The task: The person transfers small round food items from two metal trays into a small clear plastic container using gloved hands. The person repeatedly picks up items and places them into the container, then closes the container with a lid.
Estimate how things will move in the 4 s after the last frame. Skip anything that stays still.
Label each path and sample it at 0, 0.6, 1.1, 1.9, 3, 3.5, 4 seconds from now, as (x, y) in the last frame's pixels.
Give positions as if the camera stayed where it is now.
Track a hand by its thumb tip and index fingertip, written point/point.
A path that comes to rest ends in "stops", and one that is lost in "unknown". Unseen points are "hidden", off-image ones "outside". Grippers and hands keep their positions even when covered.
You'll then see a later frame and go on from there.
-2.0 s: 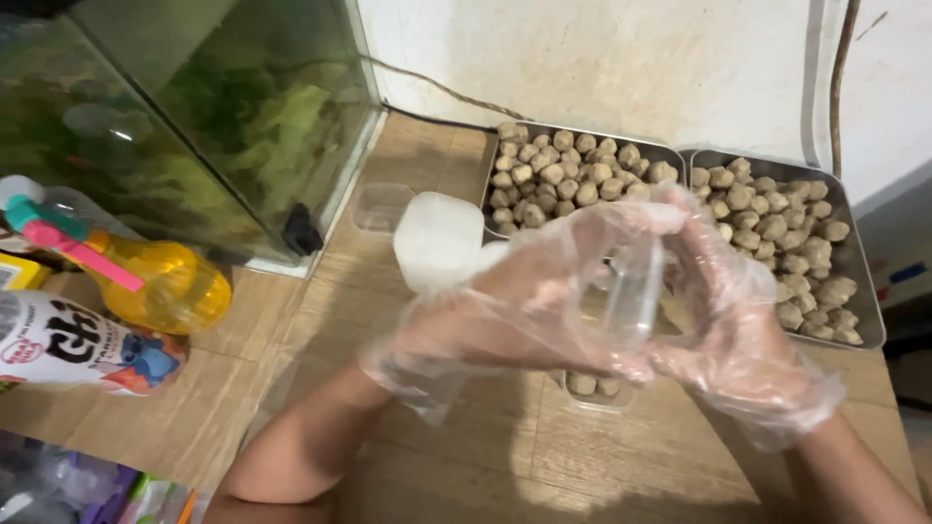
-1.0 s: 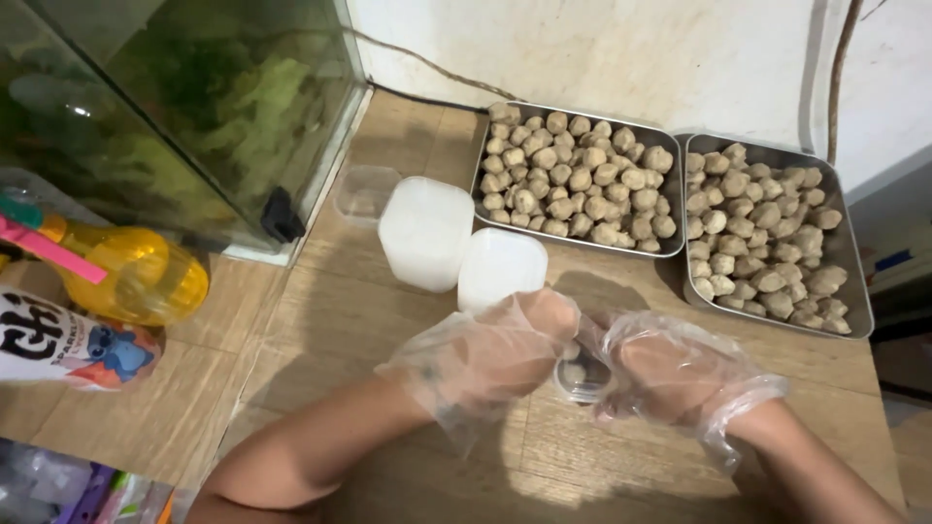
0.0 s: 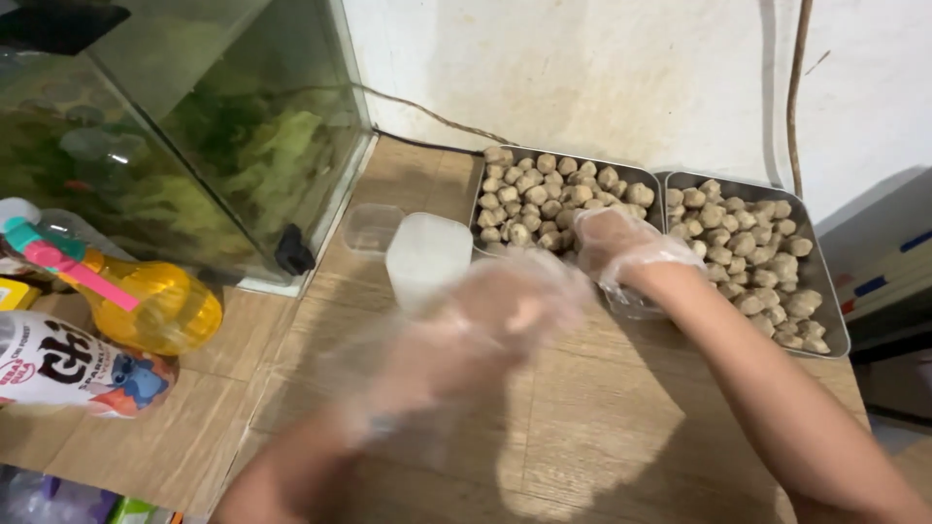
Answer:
small clear plastic container: hidden (428, 249) (514, 245) (617, 396) (611, 380) (611, 380) hidden
clear plastic lid: hidden hidden hidden hidden hidden (518, 282) (648, 347)
handful of meatballs: hidden (583, 249) (710, 180) (607, 399) (607, 399) (607, 399) hidden
handful of meatballs: hidden hidden hidden (631, 254) (604, 372) (607, 374) hidden
left hand: (540, 294)/(549, 278) (450, 207)/(448, 199) (467, 222)/(493, 225) (578, 393)/(606, 372) (479, 300)/(514, 262) (444, 209)/(530, 220) (661, 414)/(681, 285)
right hand: (583, 265)/(576, 254) (574, 279)/(568, 249) (736, 162)/(722, 159) (634, 270)/(613, 255) (604, 357)/(614, 388) (671, 354)/(657, 338) (642, 420)/(685, 274)

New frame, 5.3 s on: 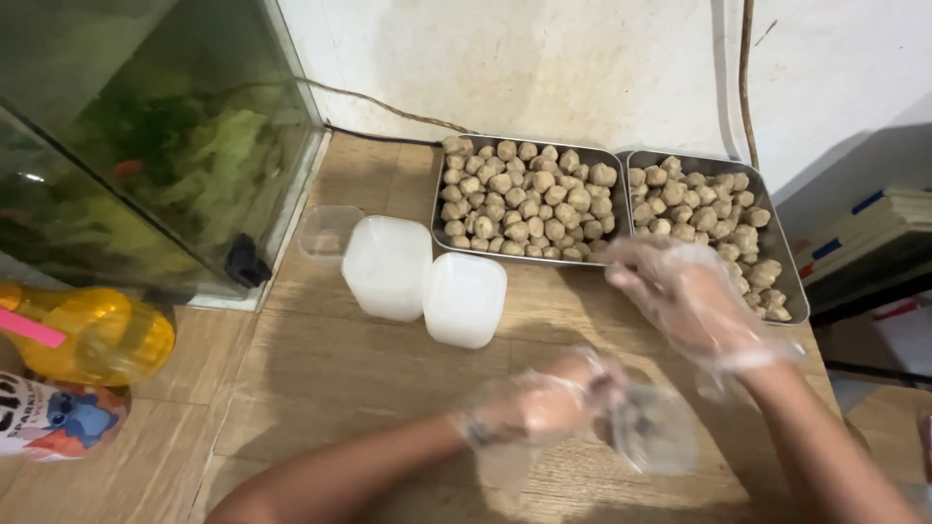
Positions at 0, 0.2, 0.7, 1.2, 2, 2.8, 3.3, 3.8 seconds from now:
small clear plastic container: (651, 429) (725, 498) hidden hidden hidden hidden hidden hidden
clear plastic lid: (651, 424) (725, 492) hidden hidden hidden hidden hidden hidden
small clear plastic container: hidden hidden hidden hidden (364, 223) (598, 362) stops
handful of meatballs: hidden hidden (568, 249) (638, 236) (673, 241) (616, 333) (584, 384) (584, 384)
left hand: (600, 402)/(635, 396) (644, 423)/(652, 388) (649, 500)/(681, 470) (331, 229)/(348, 193) (315, 212)/(354, 221) (563, 354)/(577, 323) (554, 356)/(568, 345) (306, 268)/(373, 272)
right hand: (612, 275)/(599, 264) (578, 283)/(557, 251) (568, 291)/(573, 255) (634, 245)/(617, 217) (671, 249)/(651, 216) (709, 454)/(625, 385) (622, 268)/(616, 256) (580, 273)/(580, 239)

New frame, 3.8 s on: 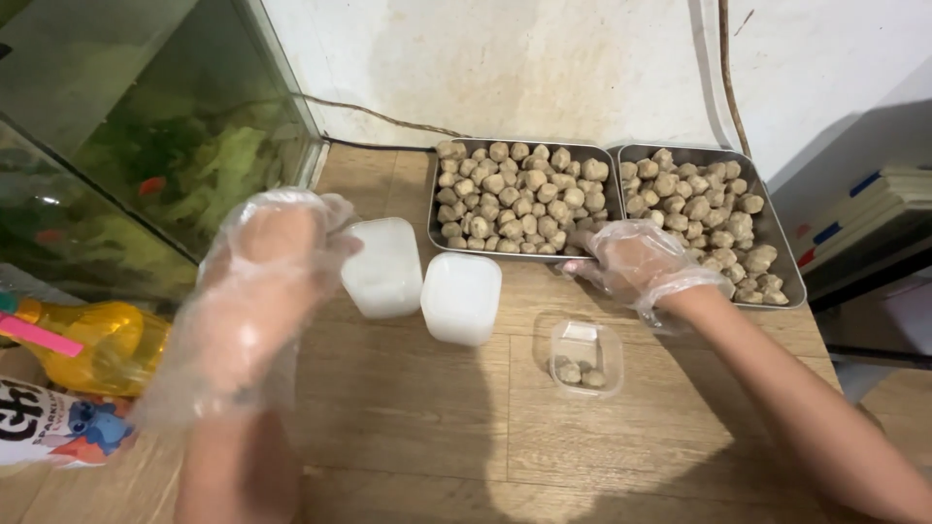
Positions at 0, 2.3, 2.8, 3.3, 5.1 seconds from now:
small clear plastic container: (585, 357) (585, 357) (576, 367) (612, 380) hidden
clear plastic lid: hidden (579, 291) (576, 359) (612, 374) hidden
handful of meatballs: (580, 374) hidden (574, 374) (605, 385) hidden
left hand: (304, 272)/(369, 274) (615, 355)/(595, 253) (549, 331)/(555, 329) (538, 379)/(589, 363) (345, 225)/(362, 239)
right hand: (571, 266)/(571, 234) (592, 350)/(591, 233) (653, 415)/(588, 323) (580, 287)/(559, 269) (648, 253)/(641, 239)

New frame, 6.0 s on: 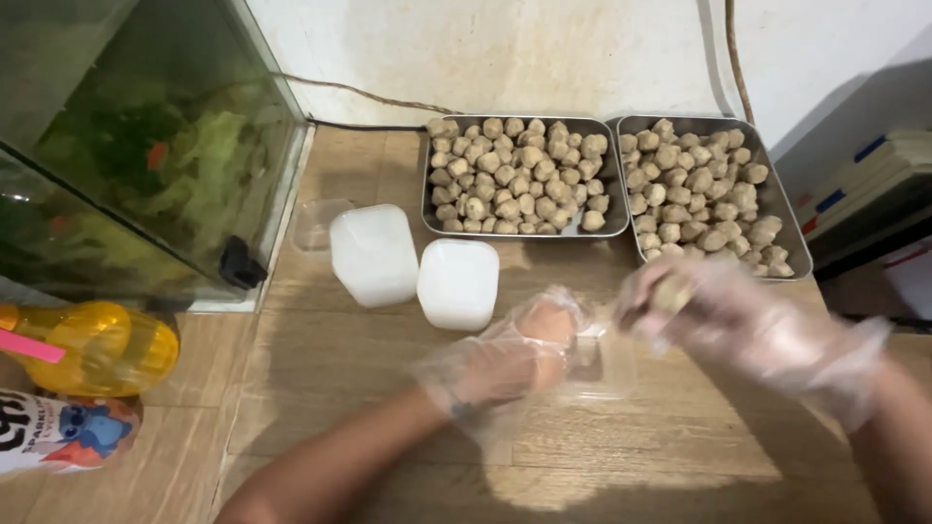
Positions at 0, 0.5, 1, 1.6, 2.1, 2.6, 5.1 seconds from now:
small clear plastic container: (599, 362) (589, 356) (602, 350) (592, 337) (588, 332) (593, 345) (595, 355)
clear plastic lid: hidden hidden hidden hidden hidden (477, 274) (595, 348)
handful of meatballs: (663, 298) (589, 362) stops
left hand: (578, 355)/(583, 347) (578, 337)/(581, 329) (564, 310)/(600, 325) (578, 310)/(573, 310) (575, 359)/(587, 355) (432, 232)/(503, 232) (578, 326)/(570, 332)
right hand: (662, 313)/(635, 316) (570, 316)/(626, 369) (587, 212)/(615, 226) (600, 333)/(595, 348) (619, 353)/(611, 354) (684, 267)/(680, 256) (603, 345)/(596, 351)

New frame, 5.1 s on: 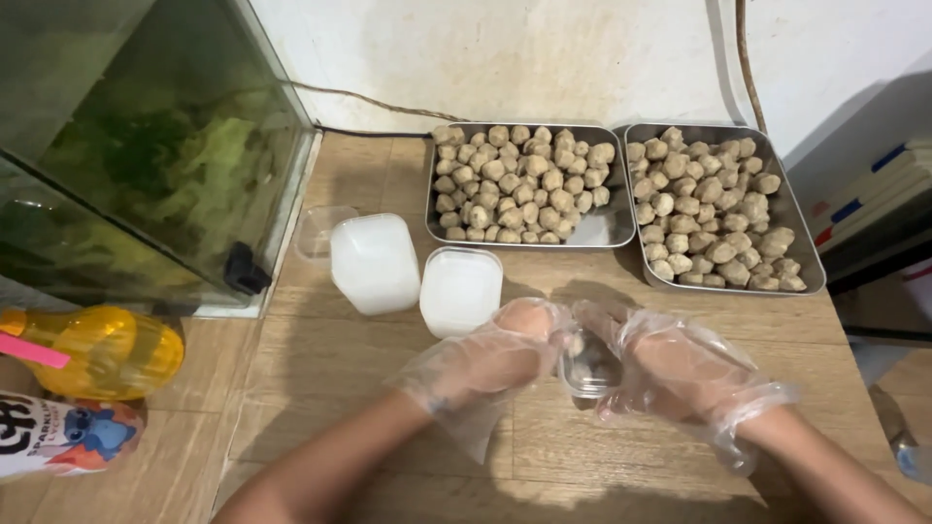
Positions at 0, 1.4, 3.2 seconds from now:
handful of meatballs: hidden (571, 212) (577, 374)
left hand: (574, 338)/(567, 344) (349, 215)/(347, 191) (546, 363)/(576, 337)
right hand: (599, 358)/(594, 363) (562, 231)/(553, 221) (588, 238)/(577, 241)

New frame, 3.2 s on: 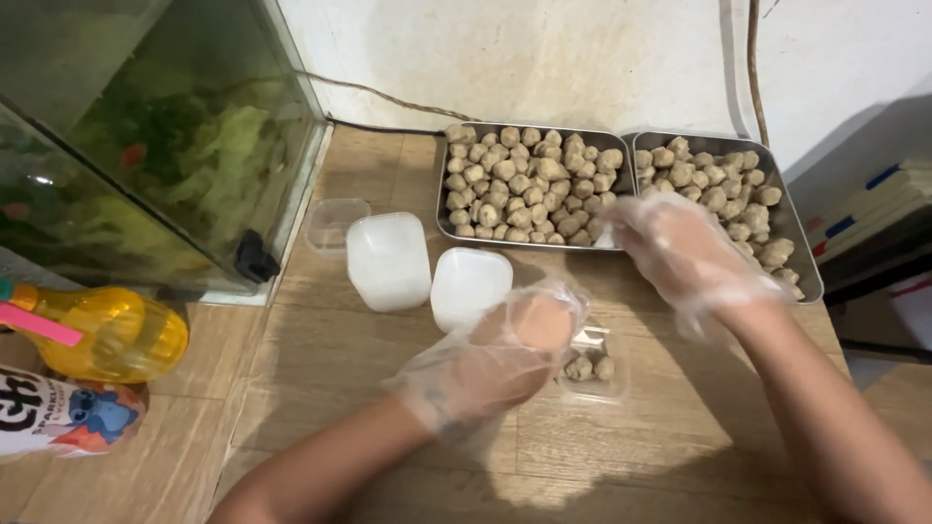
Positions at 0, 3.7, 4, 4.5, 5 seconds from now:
small clear plastic container: (593, 364) (628, 397) (778, 504) (778, 504) hidden
clear plastic lid: hidden (628, 391) (779, 499) (779, 499) hidden
handful of meatballs: (590, 368) (612, 394) hidden hidden hidden
handful of meatballs: hidden hidden hidden (598, 199) (652, 252)
left hand: (560, 356)/(588, 333) (586, 369)/(621, 370) (584, 355)/(585, 349) (396, 199)/(391, 199) (360, 223)/(353, 224)
right hand: (603, 237)/(591, 240) (585, 276)/(556, 280) (568, 237)/(559, 218) (580, 238)/(582, 200) (669, 254)/(657, 223)

